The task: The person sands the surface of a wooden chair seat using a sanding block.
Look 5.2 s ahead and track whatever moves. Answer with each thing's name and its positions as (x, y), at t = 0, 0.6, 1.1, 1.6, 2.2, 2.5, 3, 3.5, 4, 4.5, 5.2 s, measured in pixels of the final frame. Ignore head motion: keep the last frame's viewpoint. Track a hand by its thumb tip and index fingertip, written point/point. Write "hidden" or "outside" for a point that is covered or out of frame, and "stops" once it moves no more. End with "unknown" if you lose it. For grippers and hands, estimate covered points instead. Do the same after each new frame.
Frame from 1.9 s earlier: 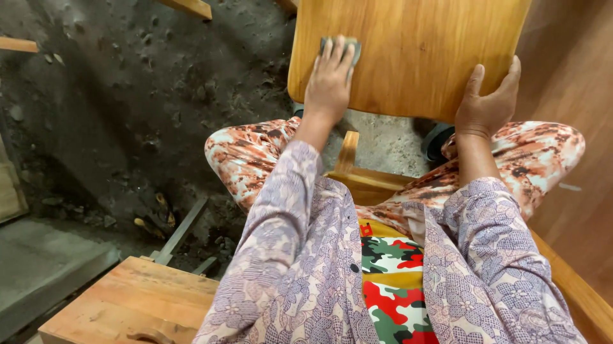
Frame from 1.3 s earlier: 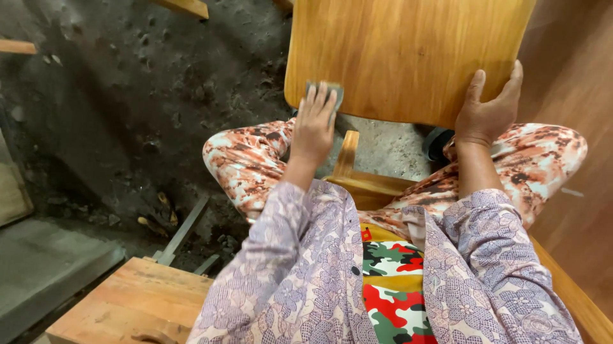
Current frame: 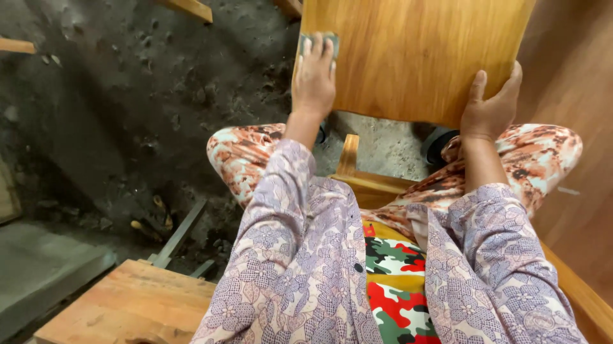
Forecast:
gray sanding block: (319, 46) (359, 101) (392, 101) (420, 79) (406, 75) (407, 43) (399, 97) (399, 28) (393, 93) (389, 7) (381, 82)
left hand: (333, 64)/(330, 42) (352, 98)/(355, 88) (373, 103)/(379, 102) (321, 88)/(311, 71) (303, 46)/(297, 46) (302, 44)/(297, 49) (304, 43)/(298, 47) (306, 44)/(300, 53) (302, 41)/(298, 53) stops
right hand: (485, 72)/(516, 60) (374, 118)/(394, 96) (373, 122)/(379, 109) (430, 104)/(411, 77) (393, 95)/(403, 63) (402, 53)/(403, 33) (390, 113)/(389, 96) (395, 45)/(394, 30) (380, 111)/(383, 86) (386, 27)/outside (373, 98)/(373, 75)

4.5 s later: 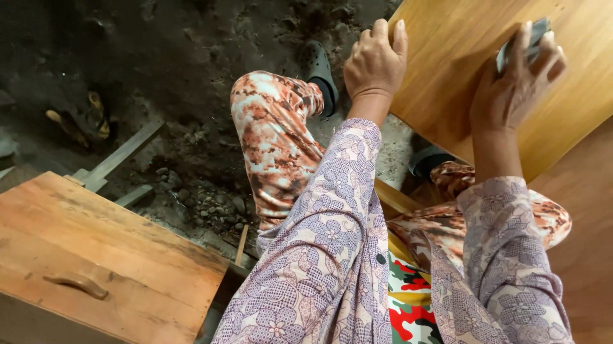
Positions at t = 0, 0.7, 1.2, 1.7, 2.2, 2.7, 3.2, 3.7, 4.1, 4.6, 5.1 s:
gray sanding block: (524, 46) (462, 119) (482, 105) (521, 69) (491, 121) (498, 127) (535, 93) (494, 147) (542, 99) (503, 130) (513, 127)
right hand: (501, 63)/(524, 25) (444, 129)/(458, 107) (465, 115)/(479, 92) (502, 86)/(514, 62) (477, 134)/(489, 115) (480, 137)/(496, 117) (518, 110)/(533, 87) (477, 159)/(491, 140) (523, 113)/(541, 92) (492, 141)/(502, 122) (500, 137)/(511, 116)

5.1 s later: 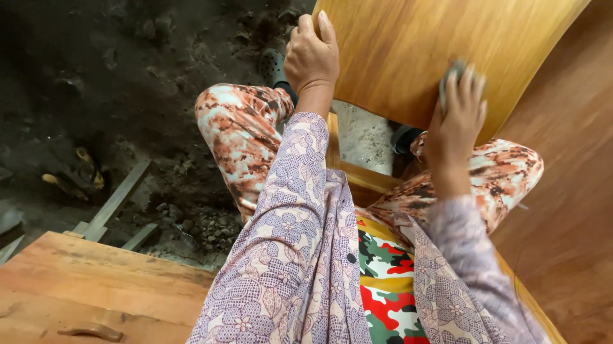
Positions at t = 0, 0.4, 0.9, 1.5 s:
gray sanding block: (454, 84) (465, 85) (476, 100) (542, 20)
right hand: (444, 97)/(450, 74) (454, 102)/(461, 79) (462, 112)/(471, 92) (527, 38)/(538, 13)

